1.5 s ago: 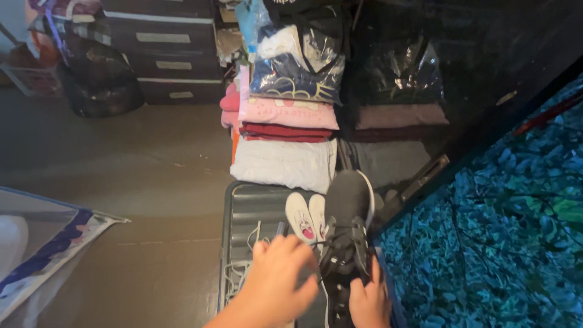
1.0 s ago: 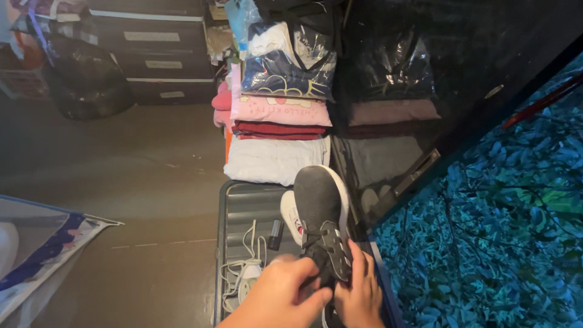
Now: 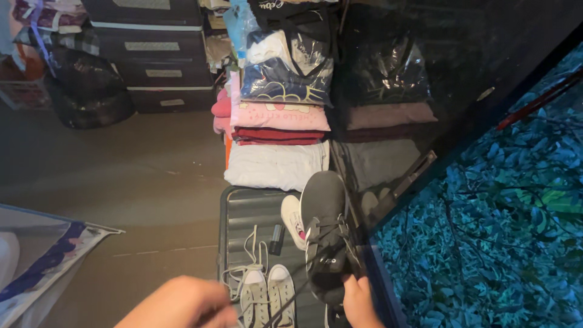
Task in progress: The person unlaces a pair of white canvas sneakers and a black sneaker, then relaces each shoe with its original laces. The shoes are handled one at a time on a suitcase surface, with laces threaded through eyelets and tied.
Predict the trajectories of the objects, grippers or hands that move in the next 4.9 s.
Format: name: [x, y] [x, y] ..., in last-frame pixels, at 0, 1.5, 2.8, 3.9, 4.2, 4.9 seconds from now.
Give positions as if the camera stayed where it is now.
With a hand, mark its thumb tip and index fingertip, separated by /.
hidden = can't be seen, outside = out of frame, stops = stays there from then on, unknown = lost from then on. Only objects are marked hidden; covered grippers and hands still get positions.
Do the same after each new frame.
black Adidas sneaker: [328, 237] [334, 217] [316, 254] [327, 253] [309, 255] [303, 255]
black shoelace: [321, 239] [350, 231] [315, 247] [259, 285] [324, 253] [300, 252]
right hand: [347, 274]/[349, 266] [344, 283]/[339, 266] [338, 271]/[340, 268] [350, 278]/[352, 280] [333, 291]/[338, 292] [335, 278]/[338, 277]

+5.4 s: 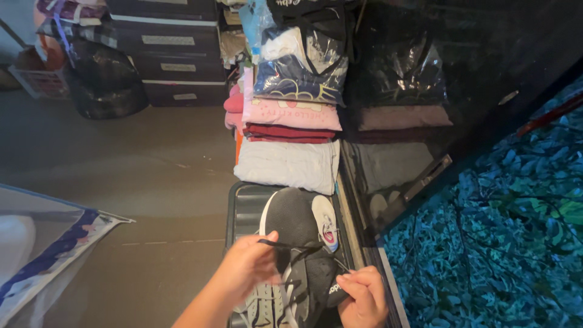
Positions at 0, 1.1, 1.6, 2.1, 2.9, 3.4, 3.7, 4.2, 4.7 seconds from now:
black Adidas sneaker: [301, 255] [318, 257] [317, 255] [316, 256] [324, 260] [326, 261] [323, 258] [333, 260] [327, 260]
black shoelace: [293, 249] [282, 257] [316, 242] [315, 249] [333, 260] [343, 257] [338, 260] [363, 260] [369, 257]
left hand: [270, 239]/[262, 251] [217, 233]/[215, 212] [289, 250]/[290, 248] [311, 284]/[294, 280] [313, 297]/[303, 293] [311, 301]/[302, 297] [310, 296]/[301, 292] [315, 301]/[306, 296] [309, 301]/[301, 296]
right hand: [341, 279]/[341, 279] [351, 277]/[349, 276] [348, 283]/[344, 279] [339, 292]/[336, 281] [349, 272]/[349, 263] [369, 261]/[368, 258] [360, 271]/[359, 267] [392, 242]/[407, 224] [388, 245]/[392, 238]

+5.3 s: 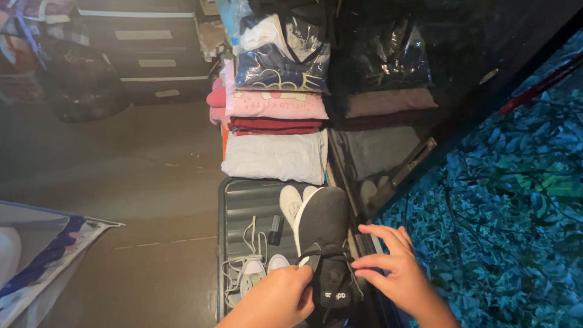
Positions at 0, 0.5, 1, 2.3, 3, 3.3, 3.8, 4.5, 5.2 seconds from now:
black shoelace: [335, 255] [338, 258] [322, 248] [328, 274] [323, 246] [345, 225] [336, 248] [326, 253] [342, 245]
left hand: [310, 296]/[301, 289] [302, 297]/[293, 292] [306, 293]/[297, 288] [307, 297]/[297, 292] [314, 297]/[303, 276] [305, 300]/[301, 282] [306, 307]/[299, 285] [301, 308]/[298, 286] [302, 310]/[299, 289]
right hand: [361, 275]/[359, 266] [439, 248]/[445, 243] [355, 277]/[353, 268] [353, 301]/[356, 301] [338, 239]/[342, 234] [380, 187]/[379, 185] [355, 233]/[344, 207] [345, 258]/[352, 260] [377, 218]/[368, 193]

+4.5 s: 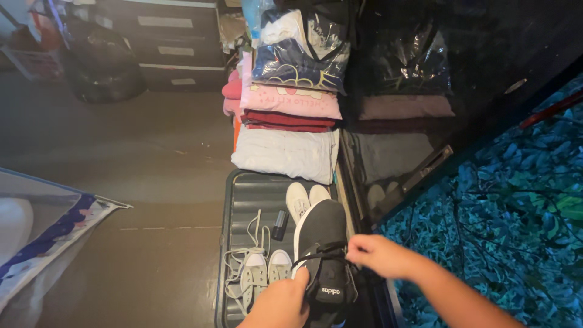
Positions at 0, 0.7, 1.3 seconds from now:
black shoelace: [330, 252] [346, 245] [380, 182]
right hand: [348, 259]/[356, 261] [384, 221]/[377, 195] [420, 123]/[424, 126]

